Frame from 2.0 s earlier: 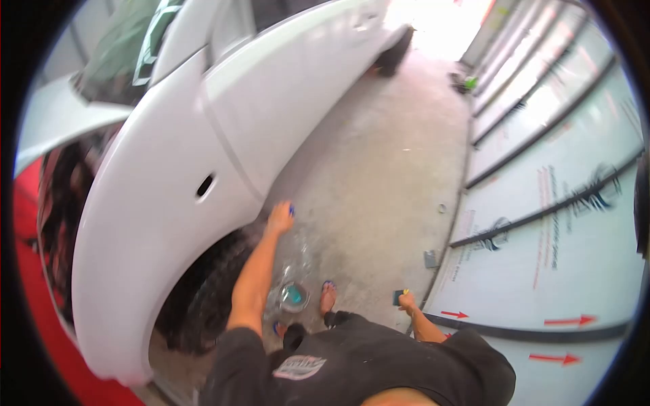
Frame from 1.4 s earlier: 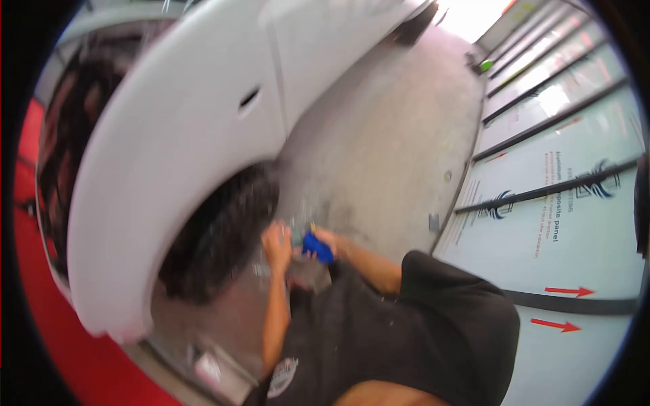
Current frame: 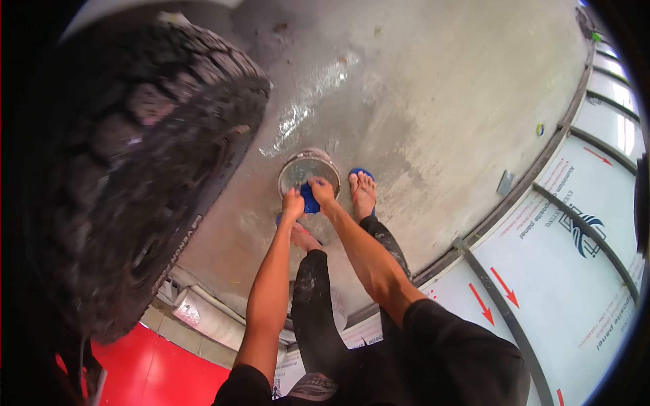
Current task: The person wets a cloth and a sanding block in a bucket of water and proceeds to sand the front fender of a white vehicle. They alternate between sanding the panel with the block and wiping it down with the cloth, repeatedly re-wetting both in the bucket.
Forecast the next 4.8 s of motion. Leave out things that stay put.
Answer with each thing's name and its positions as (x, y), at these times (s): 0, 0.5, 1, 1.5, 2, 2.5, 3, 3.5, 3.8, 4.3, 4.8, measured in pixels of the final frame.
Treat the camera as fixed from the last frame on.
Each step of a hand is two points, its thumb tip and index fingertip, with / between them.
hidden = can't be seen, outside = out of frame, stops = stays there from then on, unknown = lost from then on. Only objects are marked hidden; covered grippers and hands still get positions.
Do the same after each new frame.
blue cloth: (309, 198) (229, 347) outside hidden hidden hidden hidden hidden hidden hidden hidden
left hand: (298, 190)/(300, 190) (232, 276)/(243, 259) (125, 379)/(117, 369) unknown
right hand: (308, 178)/(308, 179) (219, 359)/(219, 334) outside unknown

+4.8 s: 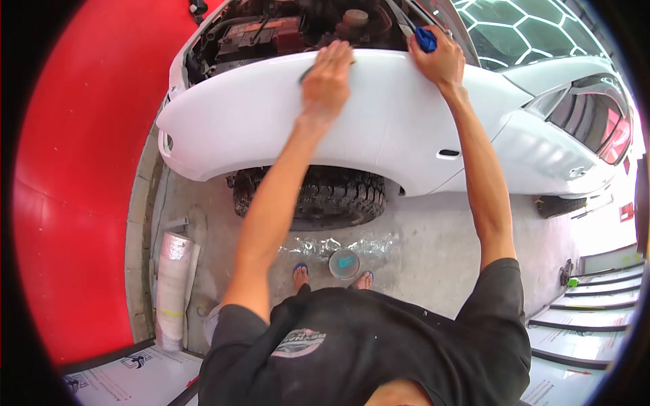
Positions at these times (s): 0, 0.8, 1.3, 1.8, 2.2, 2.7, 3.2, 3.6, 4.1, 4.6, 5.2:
blue cloth: (426, 40) (440, 40) stops
yellow sanding block with grey sandpaper: (325, 69) (342, 69) (320, 71) (292, 76) (291, 73) (244, 79) (240, 77) (221, 85) (200, 96) (229, 91) (270, 86)
left hand: (340, 65)/(344, 47) (357, 66)/(364, 49) (327, 69)/(333, 49) (294, 77)/(295, 56) (292, 75)/(293, 58) (248, 76)/(245, 62) (248, 76)/(244, 63) (242, 82)/(239, 66) (214, 88)/(208, 80) (215, 90)/(207, 80) (272, 82)/(270, 60)
right hand: (412, 38)/(423, 30) (426, 34)/(437, 30) stops

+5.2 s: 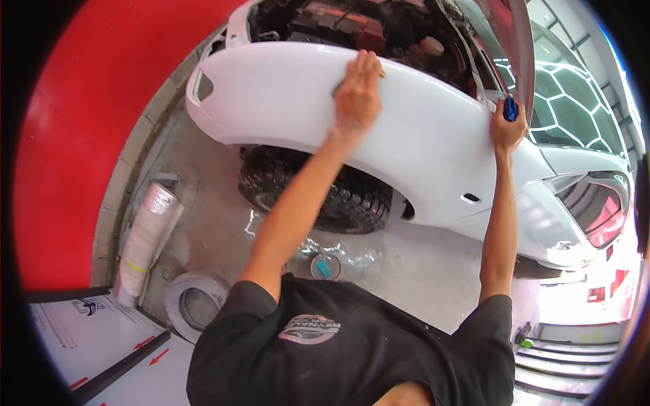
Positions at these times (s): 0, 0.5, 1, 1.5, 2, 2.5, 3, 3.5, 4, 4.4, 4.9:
blue cloth: (510, 109) (511, 108) (511, 108) (512, 108) (508, 108) (500, 96) (461, 68) (507, 107) stops
yellow sanding block with grey sandpaper: (360, 80) (370, 84) (389, 80) (330, 58) (325, 60) (376, 75) (346, 72) (311, 58) (293, 67) (253, 59) (203, 66)
left hand: (362, 77)/(372, 56) (384, 83)/(393, 67) (397, 79)/(411, 68) (332, 60)/(340, 45) (324, 63)/(337, 46) (381, 72)/(389, 60) (378, 75)/(382, 56) (314, 58)/(315, 43) (290, 61)/(296, 43) (241, 57)/(242, 41) (208, 68)/(203, 62)
right hand: (502, 100)/(509, 98) (502, 99)/(512, 97) (504, 100)/(512, 99) (504, 99)/(513, 98) (498, 99)/(511, 100) (494, 87)/(504, 82) (453, 55)/(456, 57) (502, 94)/(510, 98) stops

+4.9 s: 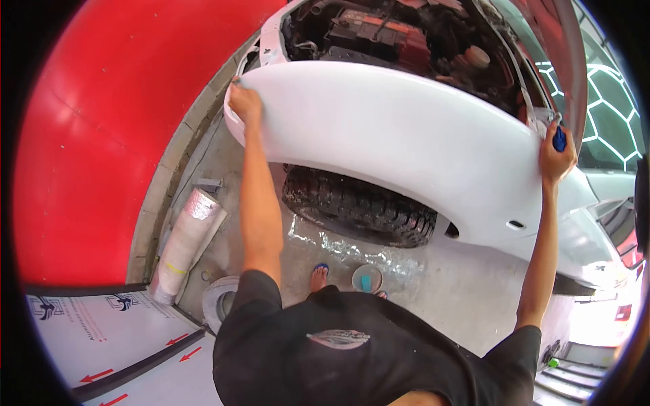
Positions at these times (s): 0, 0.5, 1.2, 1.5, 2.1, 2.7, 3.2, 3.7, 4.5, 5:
yellow sanding block with grey sandpaper: (238, 84) (251, 86) (269, 96) (300, 130) (261, 135) (271, 143) (278, 154) (351, 167) (341, 143) (285, 102)
left hand: (243, 87)/(238, 80) (266, 92)/(266, 86) (272, 97)/(263, 86) (302, 132)/(294, 118) (259, 131)/(252, 123) (274, 144)/(263, 135) (288, 154)/(285, 146) (341, 168)/(332, 152) (340, 144)/(334, 124) (295, 105)/(287, 90)

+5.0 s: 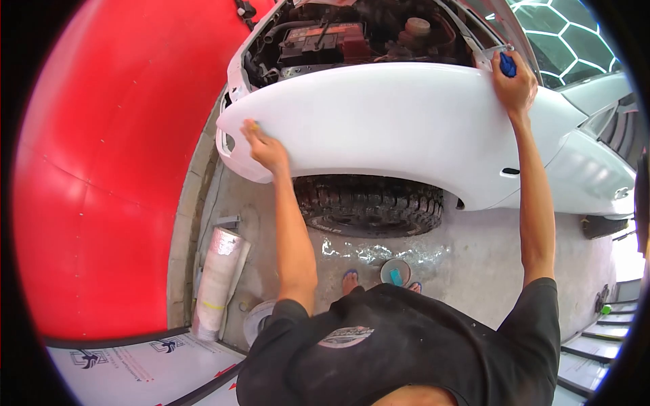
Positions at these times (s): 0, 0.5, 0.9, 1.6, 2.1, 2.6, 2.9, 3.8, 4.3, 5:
yellow sanding block with grey sandpaper: (255, 128) (263, 118) (306, 108) (312, 105) (269, 125) (242, 132) (240, 129) (261, 143) (285, 157) (249, 163)
left hand: (263, 127)/(253, 118) (270, 119)/(260, 112) (309, 114)/(297, 99) (312, 111)/(302, 94) (273, 128)/(261, 117) (254, 132)/(245, 124) (259, 130)/(251, 121) (266, 142)/(258, 137) (286, 159)/(279, 146) (249, 162)/(242, 158)

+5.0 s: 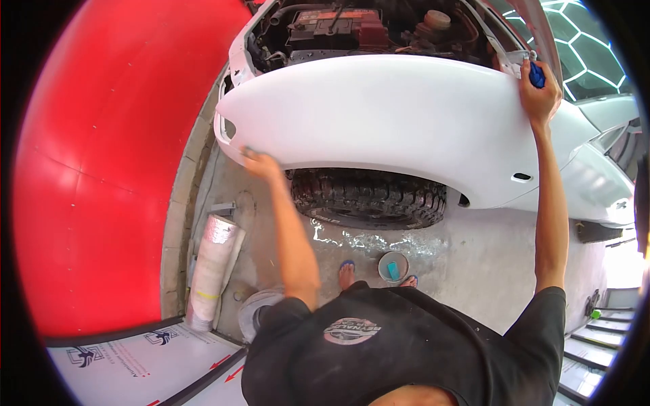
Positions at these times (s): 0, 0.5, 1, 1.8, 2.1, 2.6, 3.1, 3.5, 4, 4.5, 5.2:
yellow sanding block with grey sandpaper: (250, 152) (332, 167) (293, 163) (281, 155) (290, 153) (282, 124) (382, 130) (391, 128) (322, 78) (400, 117) (278, 101)
left hand: (250, 151)/(243, 146) (334, 169)/(319, 156) (297, 163)/(285, 158) (289, 157)/(275, 149) (296, 156)/(284, 146) (292, 127)/(281, 117) (371, 122)/(369, 103) (386, 127)/(388, 105) (332, 84)/(317, 67) (392, 112)/(392, 89) (288, 106)/(274, 96)

